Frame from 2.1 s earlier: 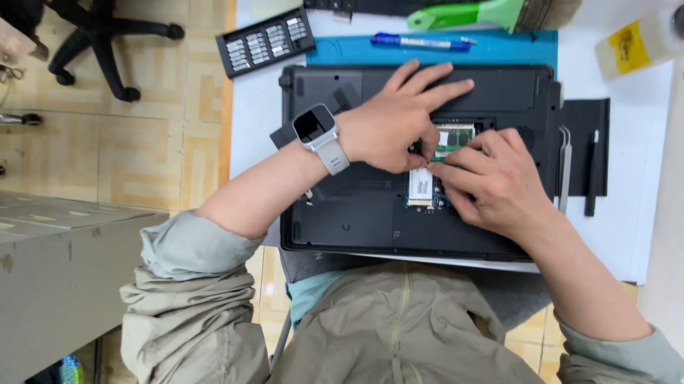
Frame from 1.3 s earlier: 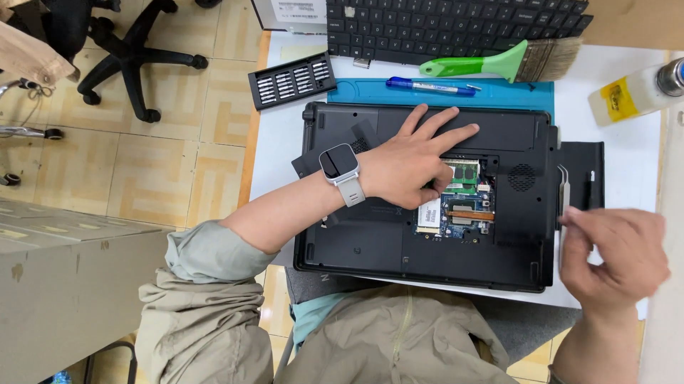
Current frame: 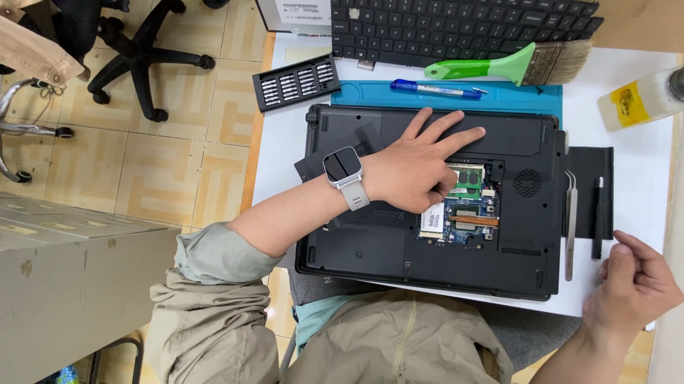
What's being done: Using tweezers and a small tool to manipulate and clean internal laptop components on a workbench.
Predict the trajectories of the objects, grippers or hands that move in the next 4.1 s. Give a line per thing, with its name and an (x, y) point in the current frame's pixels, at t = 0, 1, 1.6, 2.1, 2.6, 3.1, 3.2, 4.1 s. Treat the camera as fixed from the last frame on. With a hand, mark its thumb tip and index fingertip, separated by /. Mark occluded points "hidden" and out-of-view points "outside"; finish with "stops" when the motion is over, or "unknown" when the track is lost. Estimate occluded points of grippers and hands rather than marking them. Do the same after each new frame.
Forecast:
left hand: (435, 195)/(430, 201) (432, 198)/(429, 198) (430, 199)/(427, 198) (432, 197)/(426, 197) (438, 197)/(428, 197) (430, 198)/(428, 197) (432, 197)/(431, 197) (426, 196)/(442, 169)

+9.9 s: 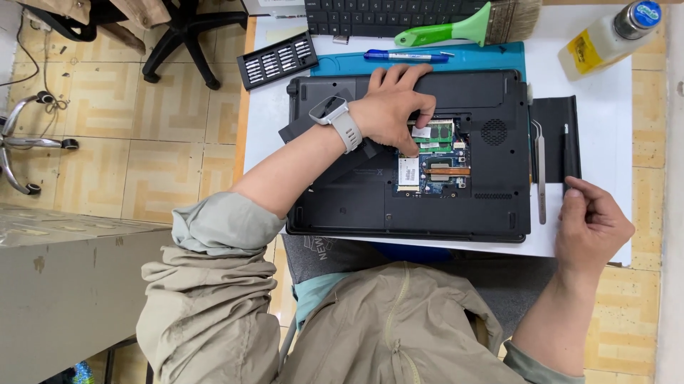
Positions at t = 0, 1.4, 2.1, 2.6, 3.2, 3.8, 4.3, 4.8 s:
left hand: (409, 156)/(415, 128) (405, 145)/(422, 134) (410, 148)/(420, 131) (403, 144)/(416, 149) (400, 154)/(411, 156) (402, 152)/(408, 152) (414, 152)/(406, 153) (418, 145)/(401, 145)

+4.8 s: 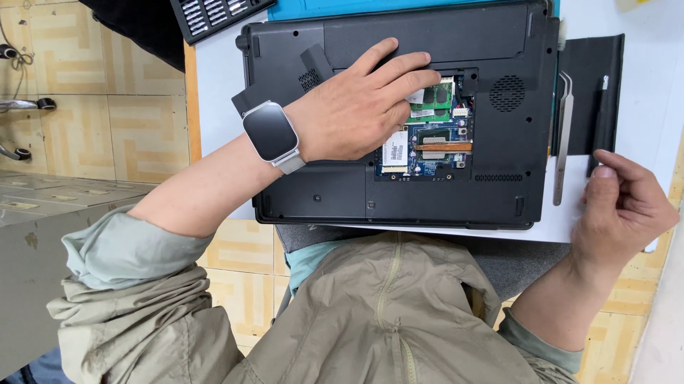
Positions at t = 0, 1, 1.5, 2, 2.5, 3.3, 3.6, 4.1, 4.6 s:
curved metal tweezers: (563, 139) (563, 139) (563, 139) (563, 139) (567, 136) (496, 91) (463, 99) (458, 109) (466, 111)
left hand: (408, 115)/(388, 114) (391, 119)/(376, 125) (368, 123)/(392, 124) (370, 116)/(388, 116) (369, 119)/(384, 114) (370, 120)/(392, 117) stops
right hand: (607, 168)/(600, 153) (613, 171)/(606, 155) (425, 126)/(409, 123) (619, 120)/(608, 100) (571, 125)/(581, 121) (479, 92)/(475, 88) (453, 95)/(451, 93) (446, 104)/(453, 107) (450, 111)/(449, 110)

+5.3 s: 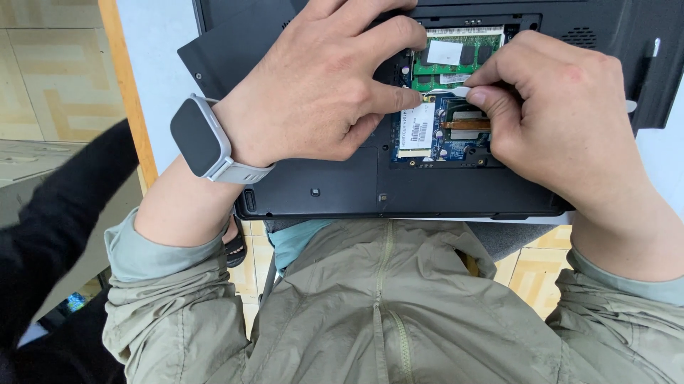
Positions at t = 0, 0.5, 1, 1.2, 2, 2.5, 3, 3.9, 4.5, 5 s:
curved metal tweezers: (511, 94) (523, 91) (539, 79) (546, 80) (573, 68) (574, 61) (540, 60) (540, 65) (554, 63) (589, 76)
left hand: (391, 99)/(421, 99) (386, 100)/(425, 96) (387, 95)/(424, 98) (389, 97)/(429, 96) (427, 104)/(409, 86) (398, 96)/(428, 94) (414, 78)/outside (427, 93)/outside (420, 92)/outside (433, 79)/outside
right hand: (485, 86)/(482, 88) (491, 81)/(487, 79) (504, 66)/(483, 83) (505, 65)/(487, 82) (532, 53)/(525, 76) (535, 55)/(525, 49) (528, 73)/(487, 84) (529, 73)/(489, 91) (540, 66)/(506, 83) (559, 75)/(538, 73)

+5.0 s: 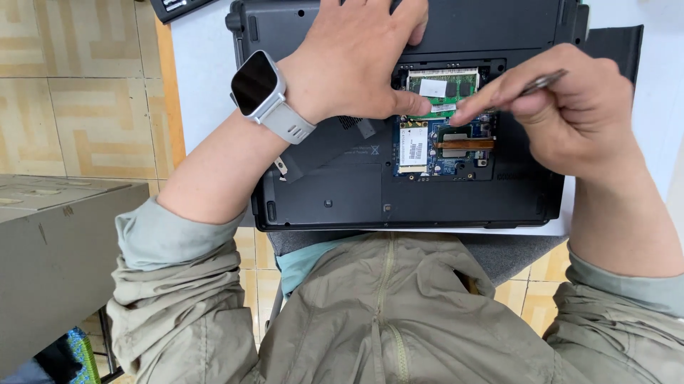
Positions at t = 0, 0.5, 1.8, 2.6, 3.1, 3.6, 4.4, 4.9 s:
curved metal tweezers: (524, 91) (486, 101) (484, 123) (475, 138) (486, 120) (474, 125) (467, 136) (466, 132)
left hand: (424, 109)/(405, 38) (411, 111)/(402, 33) (413, 118)/(404, 32) (412, 115)/(404, 33) (413, 117)/(403, 35) (412, 115)/(404, 37) (409, 111)/(400, 44) (407, 113)/(400, 43)
right hand: (513, 97)/(500, 97) (451, 120)/(450, 111) (431, 112)/(428, 131) (434, 122)/(431, 136) (450, 99)/(435, 132) (442, 104)/(437, 133) (439, 114)/(431, 143) (441, 109)/(431, 139)

